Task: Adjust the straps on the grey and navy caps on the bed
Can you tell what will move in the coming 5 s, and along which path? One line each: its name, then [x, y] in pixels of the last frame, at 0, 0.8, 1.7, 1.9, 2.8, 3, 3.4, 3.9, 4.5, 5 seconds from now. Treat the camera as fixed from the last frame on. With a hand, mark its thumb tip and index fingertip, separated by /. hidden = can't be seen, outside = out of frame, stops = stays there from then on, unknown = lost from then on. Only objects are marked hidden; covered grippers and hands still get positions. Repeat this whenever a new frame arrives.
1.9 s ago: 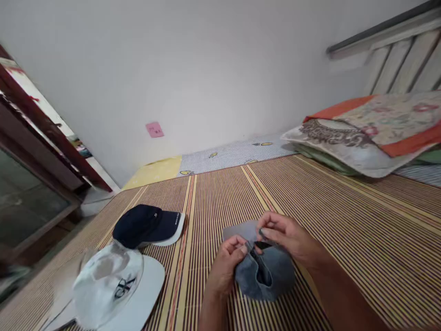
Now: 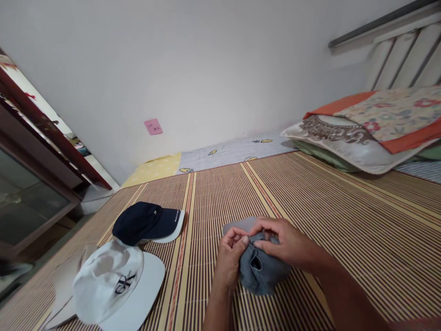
left hand: [249, 237]/[246, 238] [251, 241]/[251, 240] [252, 240]/[248, 240] [253, 240]/[248, 240] [253, 242]/[251, 243] [253, 241]/[249, 243] [252, 242]/[250, 243] [250, 240]/[245, 239] [247, 235]/[243, 236] [237, 235]/[240, 238]
right hand: [256, 241]/[251, 241] [257, 236]/[253, 237] [258, 239]/[253, 241] [258, 240]/[253, 242] [259, 245]/[255, 244] [256, 240]/[251, 240] [256, 241]/[258, 245] [254, 244]/[245, 237] [241, 240]/[236, 241] [255, 246]/[259, 249]

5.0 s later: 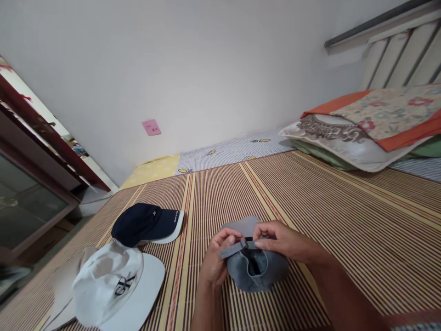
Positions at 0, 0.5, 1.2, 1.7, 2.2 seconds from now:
left hand: [236, 234]/[239, 237] [240, 252]/[239, 255] [240, 251]/[239, 248] [241, 248]/[239, 248] [249, 250]/[246, 253]
right hand: [254, 245]/[258, 247] [260, 233]/[260, 239] [263, 233]/[264, 237] [265, 236]/[264, 239] [262, 237]/[262, 240]

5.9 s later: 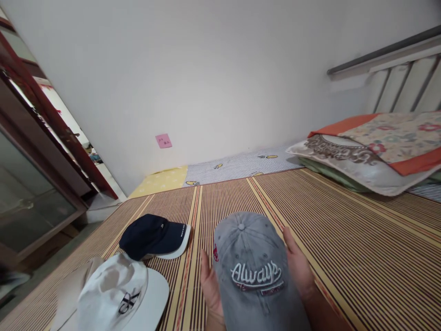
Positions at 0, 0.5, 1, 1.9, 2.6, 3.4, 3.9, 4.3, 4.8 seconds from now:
grey baseball cap: [255, 272] [251, 272] [261, 275] [265, 276] [270, 276] [271, 277] [275, 267] stops
left hand: [206, 248]/[232, 239] [206, 249]/[230, 232] [213, 244]/[227, 238] [218, 245]/[233, 241] [224, 242]/[239, 240] [229, 248]/[235, 242] [232, 244]/[238, 241] [233, 246]/[235, 246] [225, 248]/[227, 247]
right hand: [281, 222]/[245, 226] [280, 226]/[260, 219] [276, 228]/[260, 224] [280, 229]/[265, 223] [283, 225]/[264, 221] [279, 235]/[275, 233] [280, 231]/[279, 232] [286, 233]/[286, 240] [312, 290]/[315, 303]

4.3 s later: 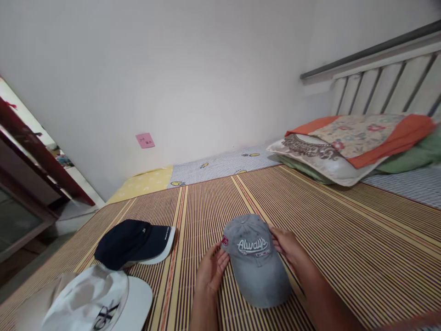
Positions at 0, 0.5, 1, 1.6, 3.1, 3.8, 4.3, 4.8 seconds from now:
grey baseball cap: [255, 258] [253, 261] [258, 247] [263, 233] [268, 193] stops
left hand: [217, 244]/[220, 244] [209, 247]/[212, 246] [209, 248]/[212, 247] [209, 247]/[212, 245] [216, 248]/[221, 247] stops
right hand: [265, 227]/[265, 233] [286, 276]/[289, 288] unknown

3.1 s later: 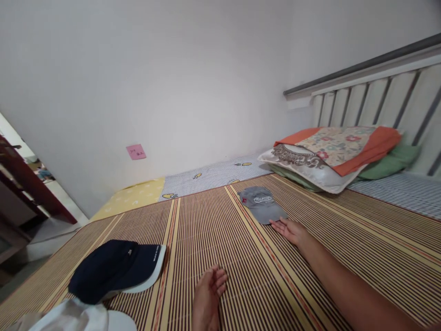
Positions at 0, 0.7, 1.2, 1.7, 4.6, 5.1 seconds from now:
right hand: [279, 210]/[275, 211] [278, 208]/[275, 209] [280, 208]/[277, 209] [279, 210]/[277, 211] [207, 284]/[211, 291] [207, 284]/[211, 290]

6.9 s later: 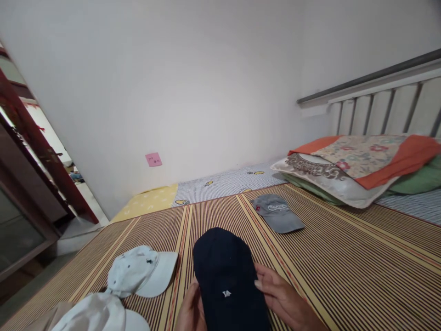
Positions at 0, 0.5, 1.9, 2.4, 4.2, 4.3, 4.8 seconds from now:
navy baseball cap: [228, 280] [233, 297] [239, 303] [239, 300] [240, 307] stops
left hand: [201, 281]/[204, 271] [202, 278]/[200, 281] [218, 317]/[221, 301] [218, 326]/[216, 318] unknown
right hand: [255, 280]/[244, 264] [253, 274]/[256, 276] [260, 320]/[248, 299] [259, 311]/[259, 307] [257, 281]/[253, 272] [258, 278]/[255, 267] [255, 307]/[248, 290]

